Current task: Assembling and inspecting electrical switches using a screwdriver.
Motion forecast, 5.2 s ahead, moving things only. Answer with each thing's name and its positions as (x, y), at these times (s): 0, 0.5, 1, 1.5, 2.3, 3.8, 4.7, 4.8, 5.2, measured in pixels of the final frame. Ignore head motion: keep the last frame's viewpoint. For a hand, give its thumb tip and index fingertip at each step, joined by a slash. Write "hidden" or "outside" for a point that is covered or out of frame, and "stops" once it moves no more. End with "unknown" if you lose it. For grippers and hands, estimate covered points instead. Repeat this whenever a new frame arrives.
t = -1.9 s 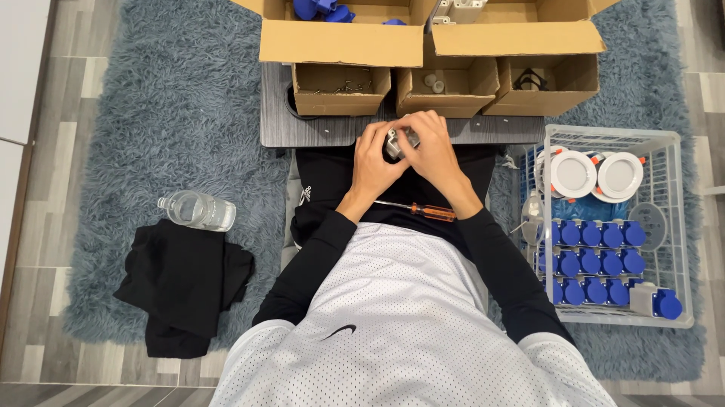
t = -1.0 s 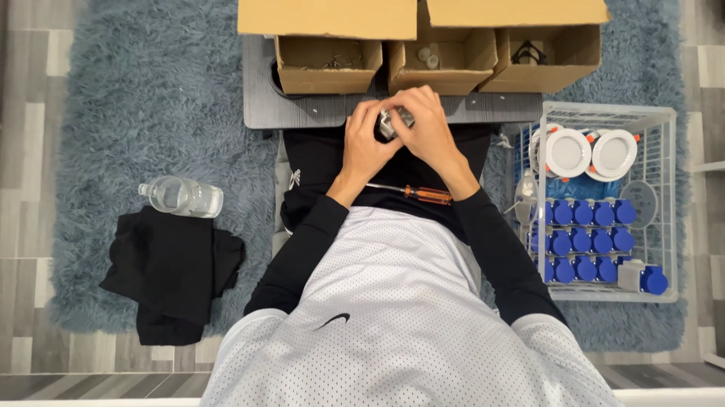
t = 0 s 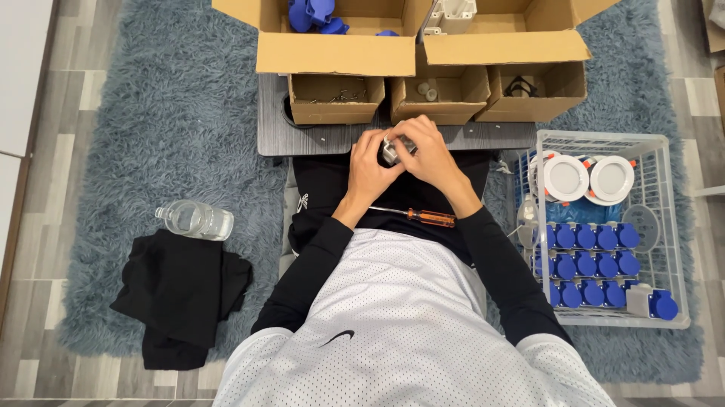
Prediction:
right hand: (395, 142)/(391, 141) (394, 143)/(391, 142) (394, 141)/(391, 141) (394, 143)/(390, 142) (394, 144)/(391, 142) (396, 141)/(393, 140) (408, 138)/(400, 136) (409, 136)/(402, 134) (408, 137)/(405, 125)

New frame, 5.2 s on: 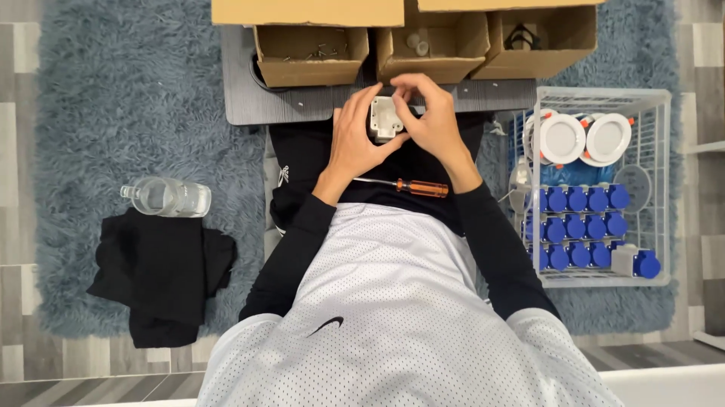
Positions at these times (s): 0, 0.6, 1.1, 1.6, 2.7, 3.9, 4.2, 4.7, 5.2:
left hand: (407, 136)/(379, 84) (404, 132)/(380, 84) (406, 125)/(378, 88) (405, 124)/(378, 88) (402, 119)/(377, 89) (397, 116)/(377, 90) (399, 117)/(377, 90) (401, 120)/(377, 90) (402, 129)/(378, 89)
right hand: (396, 98)/(392, 85) (382, 103)/(377, 98) (378, 101)/(372, 97) (380, 99)/(373, 97) (376, 99)/(372, 94) (373, 100)/(370, 96) (374, 99)/(370, 94) (376, 100)/(372, 96) (388, 100)/(384, 95)

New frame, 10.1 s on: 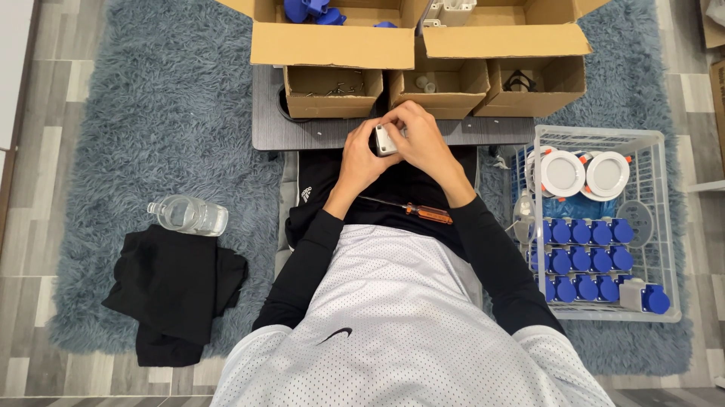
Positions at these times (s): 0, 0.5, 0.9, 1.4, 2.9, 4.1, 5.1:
right hand: (388, 127)/(384, 125) (387, 128)/(382, 124) (388, 128)/(385, 125) (387, 128)/(384, 125) (407, 142)/(406, 139) (399, 143)/(399, 138) (400, 143)/(399, 138)

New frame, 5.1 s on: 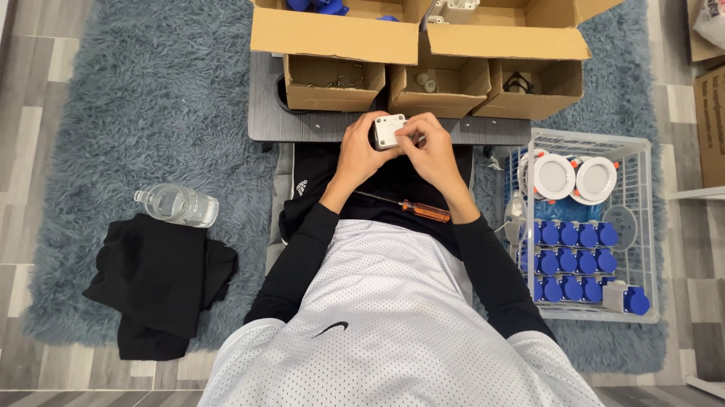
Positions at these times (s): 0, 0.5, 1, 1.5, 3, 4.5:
white plastic switch housing: (390, 131) (381, 148) (378, 153) (391, 160) (396, 164) (398, 164)
left hand: (403, 153)/(389, 117) (392, 144)/(381, 122) (369, 140)/(377, 124) (398, 178)/(391, 144) (380, 167)/(385, 137) (389, 186)/(389, 140)
right hand: (399, 138)/(398, 133) (432, 123)/(427, 120) (430, 128)/(424, 127) (413, 159)/(402, 132) (406, 179)/(406, 143) (405, 185)/(415, 132)

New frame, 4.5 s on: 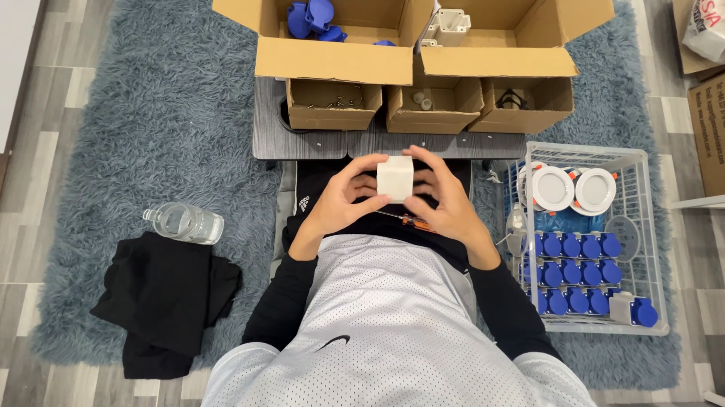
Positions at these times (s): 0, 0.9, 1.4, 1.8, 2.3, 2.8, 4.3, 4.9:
left hand: (387, 200)/(386, 157) (374, 183)/(379, 151) (374, 178)/(381, 155) (380, 188)/(387, 161) (384, 196)/(385, 160) (372, 178)/(382, 157) (389, 207)/(387, 161) (388, 203)/(388, 164)
right hand: (403, 199)/(410, 148) (399, 201)/(400, 165) (395, 202)/(400, 162) (395, 203)/(398, 160) (395, 205)/(402, 157) (396, 205)/(399, 163) (407, 190)/(403, 150) (408, 187)/(402, 152)

